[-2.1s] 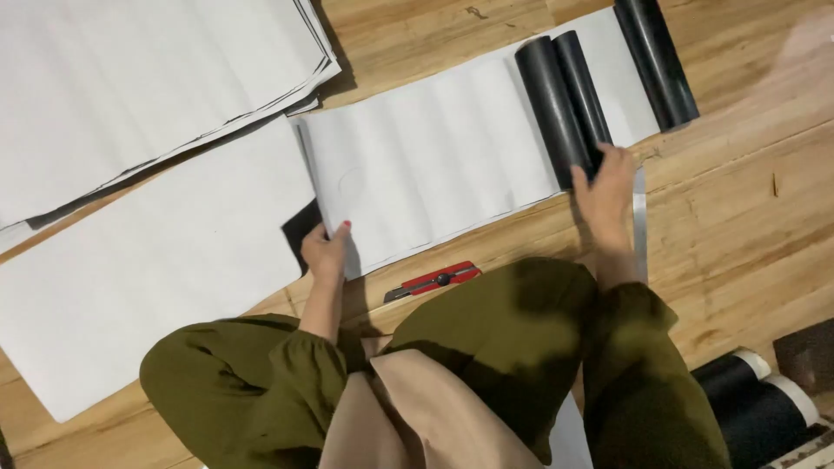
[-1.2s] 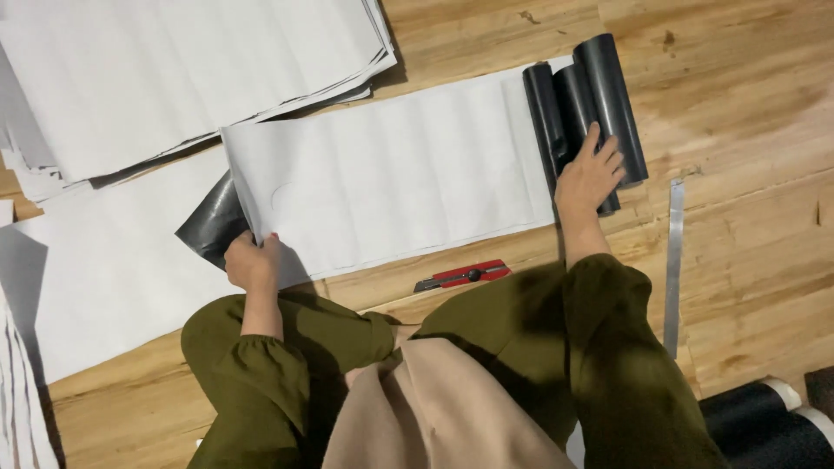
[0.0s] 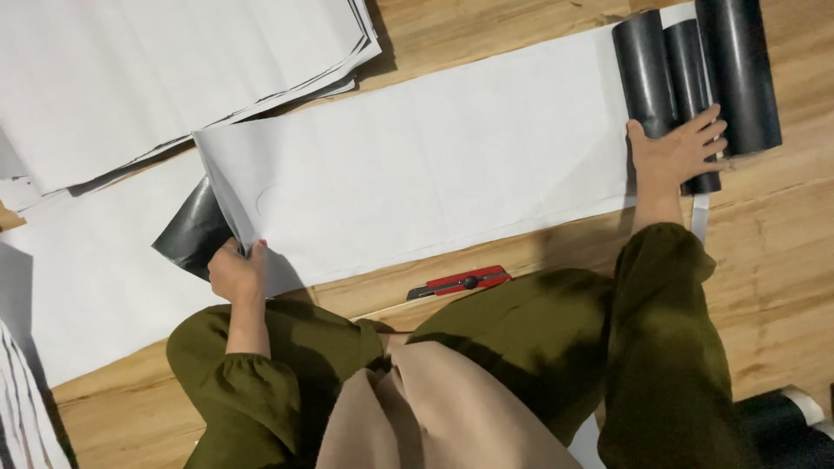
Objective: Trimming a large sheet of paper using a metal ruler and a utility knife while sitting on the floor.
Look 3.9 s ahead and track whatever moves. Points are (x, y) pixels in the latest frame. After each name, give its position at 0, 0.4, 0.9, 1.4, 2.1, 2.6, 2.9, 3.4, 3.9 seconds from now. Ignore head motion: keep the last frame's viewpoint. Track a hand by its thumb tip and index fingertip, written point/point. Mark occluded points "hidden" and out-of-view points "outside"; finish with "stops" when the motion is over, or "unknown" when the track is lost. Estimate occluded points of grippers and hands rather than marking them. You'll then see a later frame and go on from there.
long layered white sheets with black rolled ends: (476, 150) (474, 161) (471, 159) (529, 158) (629, 124) (605, 125) (605, 121) (542, 136) (536, 138)
cut white sheet with black underside: (117, 267) (89, 287) (80, 306) (198, 279) (468, 146) (425, 165) (431, 163) (373, 180) (368, 183)
left hand: (257, 245)/(248, 263) (244, 236)/(248, 263) (171, 254)/(166, 255) (378, 231)/(379, 208) (242, 247)/(226, 231) (231, 228)/(231, 240) (246, 239)/(242, 242) (238, 237)/(232, 235) (241, 233)/(237, 237)
right hand: (631, 125)/(720, 111) (591, 179)/(629, 130) (478, 224)/(488, 178) (544, 178)/(468, 177) (587, 188)/(618, 175) (308, 234)/(340, 232) (298, 251)/(307, 252) (257, 276)/(260, 274) (255, 277)/(259, 281)

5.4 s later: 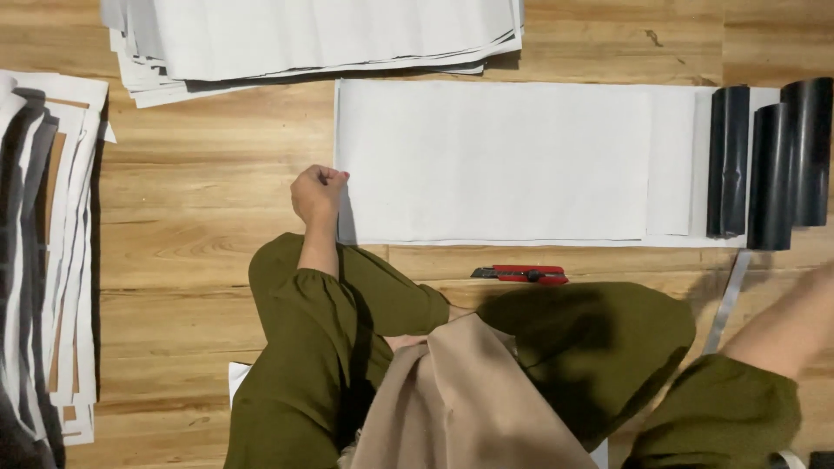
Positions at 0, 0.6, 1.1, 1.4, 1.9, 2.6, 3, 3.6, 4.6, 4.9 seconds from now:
long layered white sheets with black rolled ends: (671, 163) (672, 162) (671, 163) (669, 163) (667, 162) (673, 158) (675, 162) (675, 159) (604, 164) (577, 163)
cut white sheet with black underside: (495, 162) (493, 161) (494, 160) (493, 158) (493, 160) (491, 160) (490, 159) (486, 156) (413, 160) (384, 163)
left hand: (342, 175)/(338, 181) (344, 173)/(335, 171) (333, 178)/(339, 176) (335, 173)/(337, 175) (336, 174)/(334, 172) (339, 171)/(330, 168) (338, 171)/(334, 169) (335, 171)/(331, 170) (238, 170)/(240, 171) (215, 193)/(220, 194)
right hand: (832, 214)/(825, 220) (719, 206)/(727, 198) (684, 202)/(698, 198) (679, 204)/(695, 202) (651, 211)/(674, 203) (658, 200)/(678, 196) (647, 213)/(648, 216) (644, 206)/(644, 210) (614, 209)/(634, 188) (624, 202)/(624, 177)

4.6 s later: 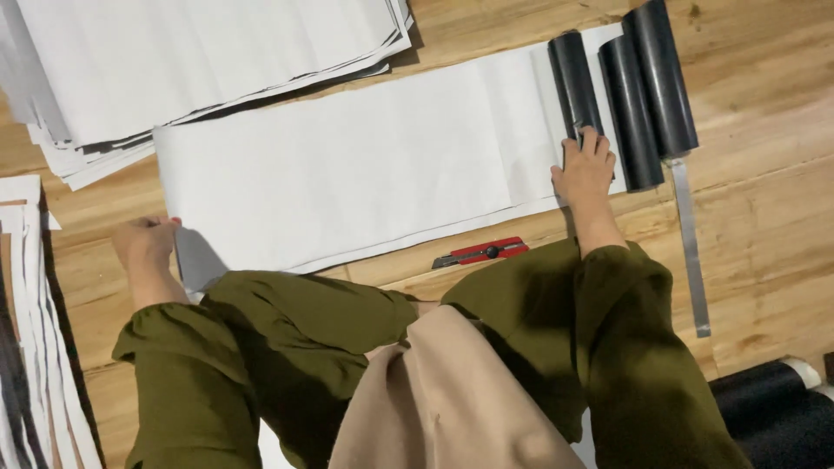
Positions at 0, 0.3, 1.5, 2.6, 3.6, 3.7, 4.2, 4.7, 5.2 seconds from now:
long layered white sheets with black rolled ends: (524, 130) (503, 137) (516, 145) (517, 135) (529, 132) (521, 134) (505, 138) (512, 138) (516, 132)
cut white sheet with black underside: (336, 176) (317, 187) (309, 201) (301, 206) (295, 210) (299, 213) (305, 200) (301, 195) (297, 200)
left hand: (174, 229)/(174, 230) (162, 256)/(167, 255) (159, 262)/(160, 261) (159, 265)/(159, 266) (154, 271)/(156, 265) (155, 268)/(156, 268) (156, 265)/(160, 263) (158, 265)/(160, 265) (340, 200)/(321, 160)
right hand: (554, 170)/(567, 145) (560, 161)/(553, 137) (574, 155)/(617, 113) (589, 126)/(604, 83) (594, 102)/(605, 76) (548, 106)/(558, 71) (426, 204)/(421, 154) (442, 214)/(426, 154) (445, 217)/(424, 157)

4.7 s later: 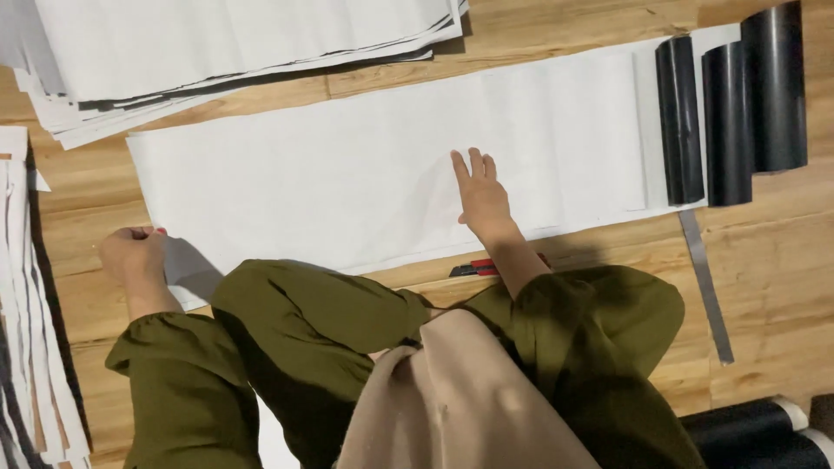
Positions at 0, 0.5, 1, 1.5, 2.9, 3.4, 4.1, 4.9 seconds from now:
metal ruler: (705, 281) (705, 281) (705, 281) (677, 285) (487, 150) (492, 147) stops
left hand: (155, 238)/(157, 238) (361, 192)/(346, 147) (434, 222)/(451, 158) (425, 202)/(458, 146) (435, 209)/(459, 151) (479, 203)/(466, 143) (501, 202)/(490, 138) (503, 201)/(490, 137)
right hand: (465, 219)/(457, 154) (469, 223)/(457, 157) (541, 214)/(551, 173) (674, 302)/(690, 304) (507, 186)/(507, 162) (501, 213)/(497, 169) (512, 199)/(509, 152) (516, 197)/(511, 151)

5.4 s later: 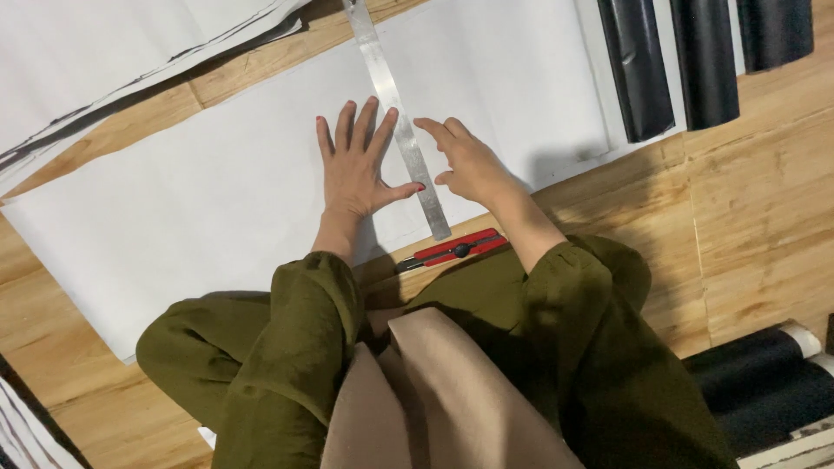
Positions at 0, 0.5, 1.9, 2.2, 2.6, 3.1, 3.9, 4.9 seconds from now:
long layered white sheets with black rolled ends: (495, 91) (495, 91) (473, 102) (456, 112) (465, 106) (463, 113) (483, 100) (477, 105)
cut white sheet with black underside: (224, 202) (224, 202) (260, 184) (250, 190) (255, 183) (254, 190) (265, 186) (264, 191)
metal ruler: (397, 121) (398, 120) (401, 126) (396, 132) (398, 134) (401, 136) stops
left hand: (426, 185)/(397, 110) (428, 184)/(397, 110) (92, 285)/(79, 281) (76, 294)/(62, 286) (82, 285)/(74, 277) (74, 278)/(62, 280) (94, 275)/(80, 275) (90, 283)/(76, 284)
right hand: (438, 179)/(419, 124) (438, 180)/(419, 124) (411, 174)/(434, 161) (409, 183)/(429, 171) (414, 185)/(432, 170) (418, 189)/(432, 175) stops

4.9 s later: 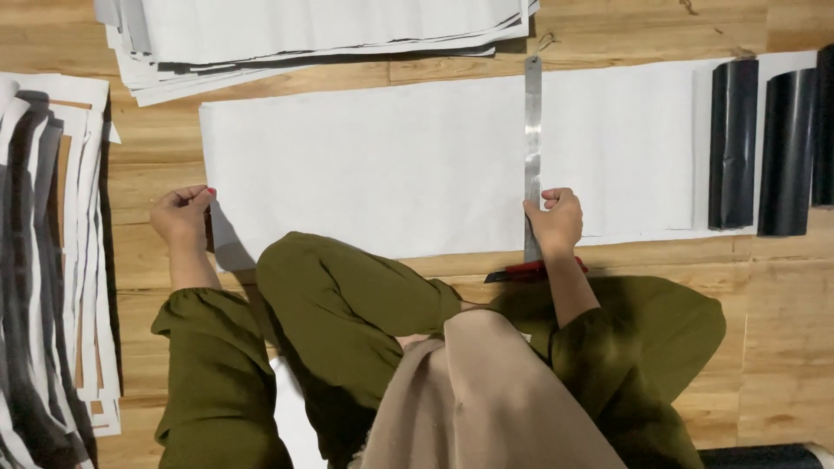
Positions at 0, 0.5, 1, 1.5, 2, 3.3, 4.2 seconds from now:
cut white sheet with black underside: (369, 172) (369, 172) (368, 168) (360, 168) (356, 164) (370, 158) (341, 160)
left hand: (212, 191)/(200, 188) (211, 188)/(205, 186) (215, 188)/(207, 191) (197, 184)/(189, 194) (195, 187)/(195, 191) (204, 183)/(201, 184) (193, 182)/(191, 194)
right hand: (529, 207)/(545, 200) (529, 202)/(547, 198) (529, 202)/(547, 198) (524, 199)/(541, 194) (519, 197)/(537, 192) (488, 240)/(514, 204) (487, 223)/(511, 194)

